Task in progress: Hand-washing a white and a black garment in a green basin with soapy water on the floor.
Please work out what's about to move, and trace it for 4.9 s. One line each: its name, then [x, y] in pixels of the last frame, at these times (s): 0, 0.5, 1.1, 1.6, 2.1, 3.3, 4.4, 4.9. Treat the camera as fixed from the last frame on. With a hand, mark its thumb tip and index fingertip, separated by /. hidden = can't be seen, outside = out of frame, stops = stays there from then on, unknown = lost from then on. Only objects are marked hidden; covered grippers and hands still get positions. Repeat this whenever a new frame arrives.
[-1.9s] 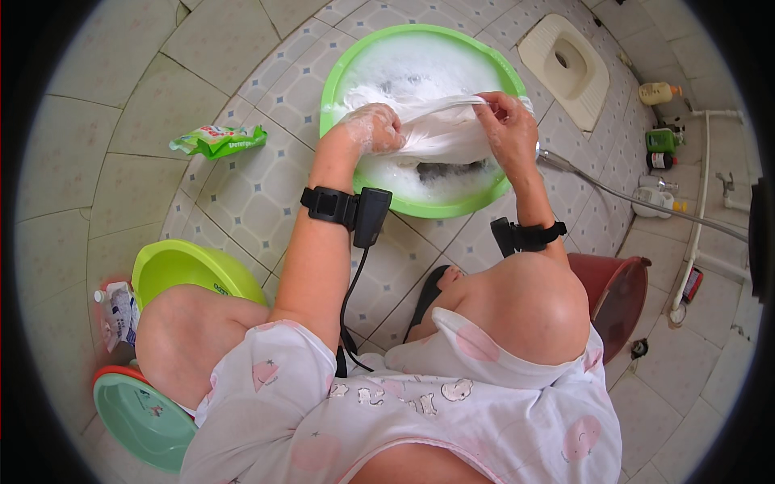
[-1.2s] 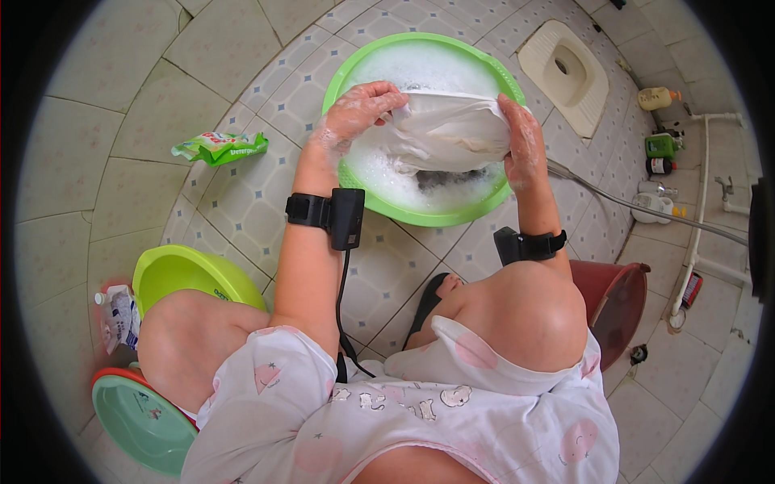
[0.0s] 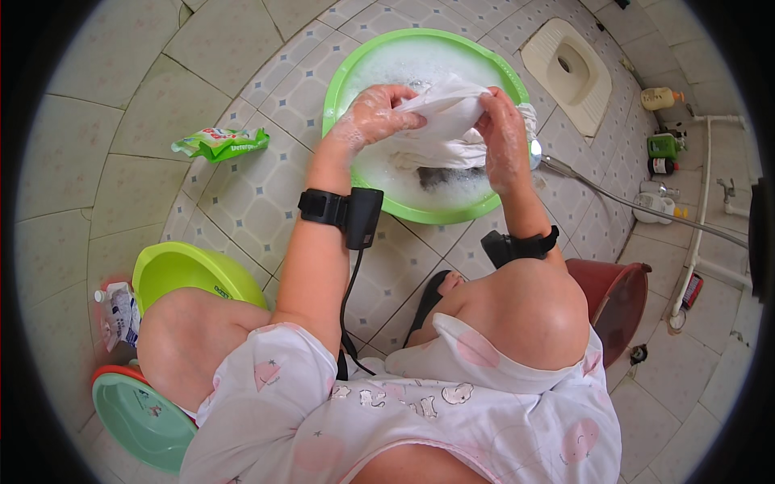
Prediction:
white garment: [446, 121] [448, 117] [438, 113] [470, 112] [429, 112] [425, 102] [436, 112] [477, 126]
left hand: [421, 121]/[419, 104] [414, 84]/[427, 83] [444, 117]/[445, 101] [419, 118]/[421, 111] [399, 87]/[417, 80] [418, 69]/[435, 67] [407, 65]/[424, 62] [437, 114]/[434, 103]
right hand: [485, 94]/[473, 101] [496, 94]/[489, 99] [441, 131]/[442, 131] [572, 76]/[559, 71] [442, 145]/[453, 129] [439, 136]/[444, 125] [500, 99]/[488, 101] [580, 78]/[568, 72]

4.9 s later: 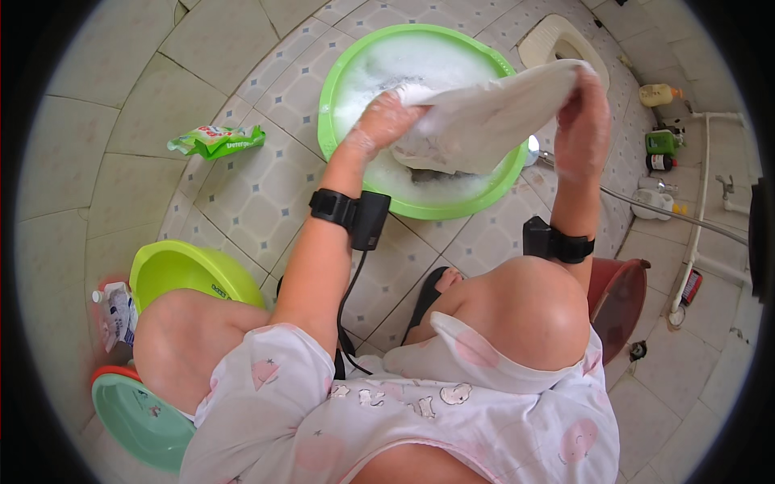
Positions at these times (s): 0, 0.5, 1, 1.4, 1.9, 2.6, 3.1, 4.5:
white garment: [475, 121] [438, 107] [428, 114] [472, 90] [464, 102] [479, 105] [473, 93] [448, 106]
left hand: [434, 108]/[432, 98] [402, 63]/[419, 65] [396, 63]/[416, 69] [413, 86]/[413, 74] [399, 67]/[416, 65] [445, 123]/[432, 97] [389, 58]/[407, 61] [419, 60]/[461, 73]
right hand: [579, 72]/[567, 67] [504, 93]/[491, 91] [485, 119]/[486, 101] [583, 70]/[566, 53] [544, 83]/[548, 76] [560, 71]/[537, 61] [590, 74]/[574, 64] [445, 139]/[444, 119]

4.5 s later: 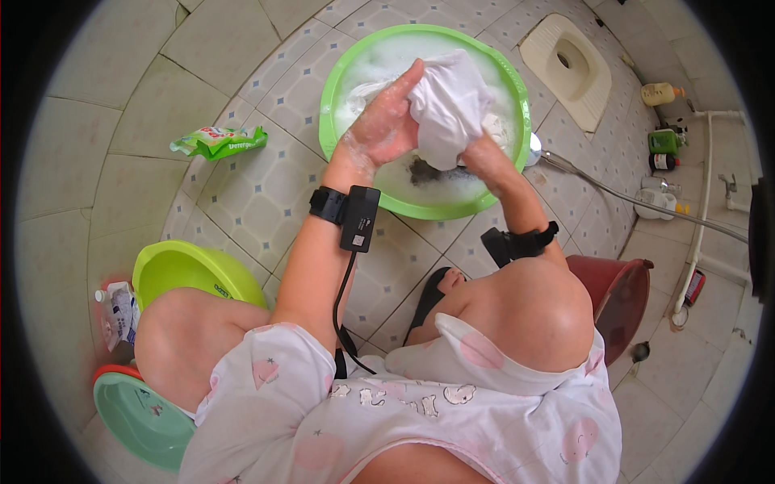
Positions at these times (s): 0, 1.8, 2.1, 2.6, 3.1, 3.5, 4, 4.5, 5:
white garment: [448, 106] [450, 120] [449, 119] [436, 116] [431, 122] [428, 115] [453, 118] [437, 119] [431, 126]
left hand: [419, 61]/[461, 73] [397, 94]/[387, 98] [426, 147]/[414, 118] [420, 119]/[434, 123] [442, 112]/[459, 122] [423, 110]/[437, 123] [425, 84]/[443, 90] [425, 125]/[444, 135] [432, 116]/[452, 123]
right hand: [446, 140]/[444, 120] [536, 116]/[543, 106] [497, 146]/[500, 119] [397, 143]/[403, 127] [449, 102]/[454, 115] [426, 116]/[430, 128] [520, 88]/[511, 80] [404, 134]/[410, 149] [448, 98]/[454, 119]

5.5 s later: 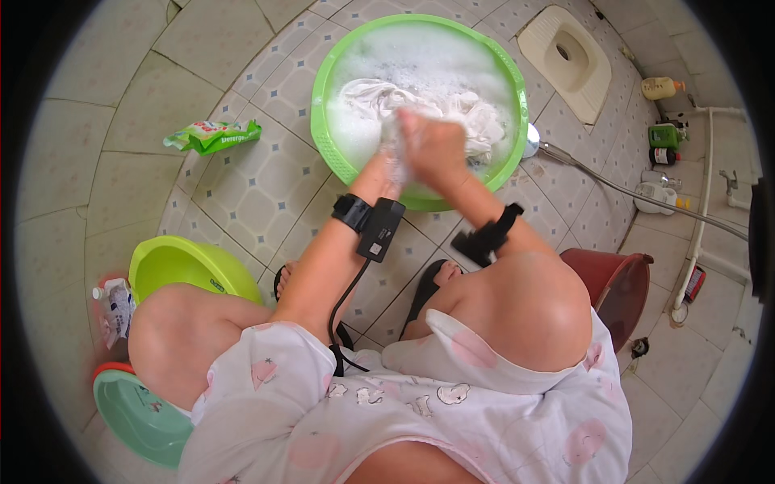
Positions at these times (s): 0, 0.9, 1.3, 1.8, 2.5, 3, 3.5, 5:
white garment: [426, 106] [461, 95] [451, 89] [439, 93] [430, 116] [420, 108] [455, 75] [427, 88]
left hand: [414, 111]/[433, 114] [396, 52]/[415, 54] [394, 75]/[385, 56] [425, 76]/[432, 77] [434, 99]/[449, 97] [419, 110]/[442, 109] [354, 46]/[367, 42] [412, 49]/[426, 49]
right hand: [409, 111]/[416, 126] [547, 87]/[534, 87] [540, 99]/[543, 92] [470, 93]/[475, 58] [431, 104]/[440, 89] [392, 128]/[407, 119] [571, 48]/[553, 51] [432, 127]/[440, 106]

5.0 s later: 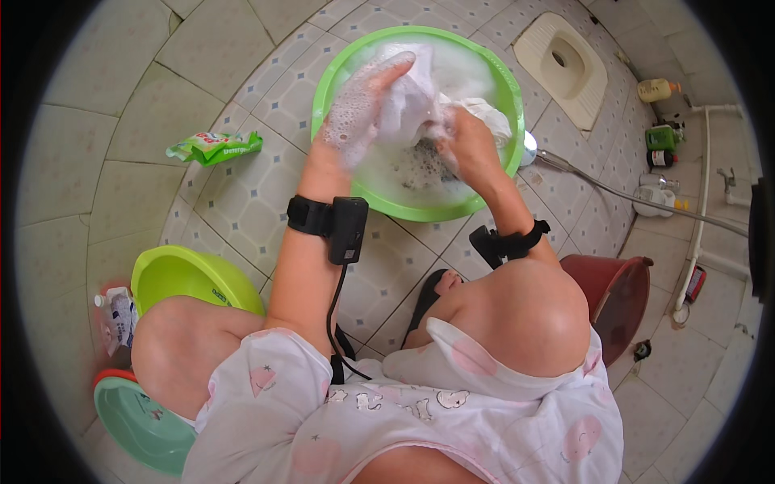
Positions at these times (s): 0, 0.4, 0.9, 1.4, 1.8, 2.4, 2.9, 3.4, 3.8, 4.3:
white garment: [421, 99] [427, 92] [436, 97] [439, 114] [447, 122] [441, 107] [440, 108] [437, 112] [432, 118] [423, 121]
left hand: [405, 60]/[419, 60] [420, 74]/[426, 68] [415, 74]/[421, 69] [426, 114]/[441, 107] [430, 94]/[447, 97] [379, 68]/[399, 66] [375, 68]/[393, 64] [376, 71]/[391, 68] [378, 76]/[394, 73] [379, 79]/[397, 76]
right hand: [427, 137]/[435, 116] [409, 141]/[422, 110] [470, 104]/[467, 91] [426, 124]/[433, 119] [472, 100]/[477, 98] [521, 99]/[512, 100] [525, 98]/[514, 102] [521, 99]/[511, 102] [486, 104]/[492, 100] [451, 155]/[462, 117]

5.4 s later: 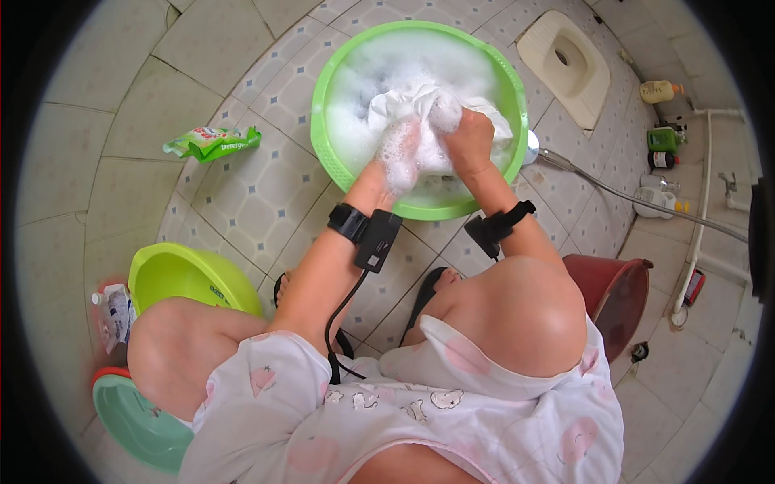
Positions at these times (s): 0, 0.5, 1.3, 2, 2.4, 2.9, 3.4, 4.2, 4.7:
white garment: [431, 121] [439, 117] [435, 113] [445, 121] [462, 103] [431, 116] [417, 112] [432, 126] [441, 117]
left hand: [417, 107]/[434, 100] [430, 93]/[442, 93] [447, 113]/[458, 108] [446, 93]/[468, 103] [443, 113]/[455, 111] [430, 98]/[445, 95] [398, 73]/[415, 69] [427, 114]/[442, 101] [410, 78]/[423, 68]
right hand: [421, 130]/[433, 122] [448, 104]/[461, 110] [444, 126]/[443, 106] [449, 115]/[453, 105] [455, 98]/[451, 86] [417, 131]/[420, 119] [443, 139]/[448, 123] [424, 123]/[427, 108] [481, 92]/[484, 82]

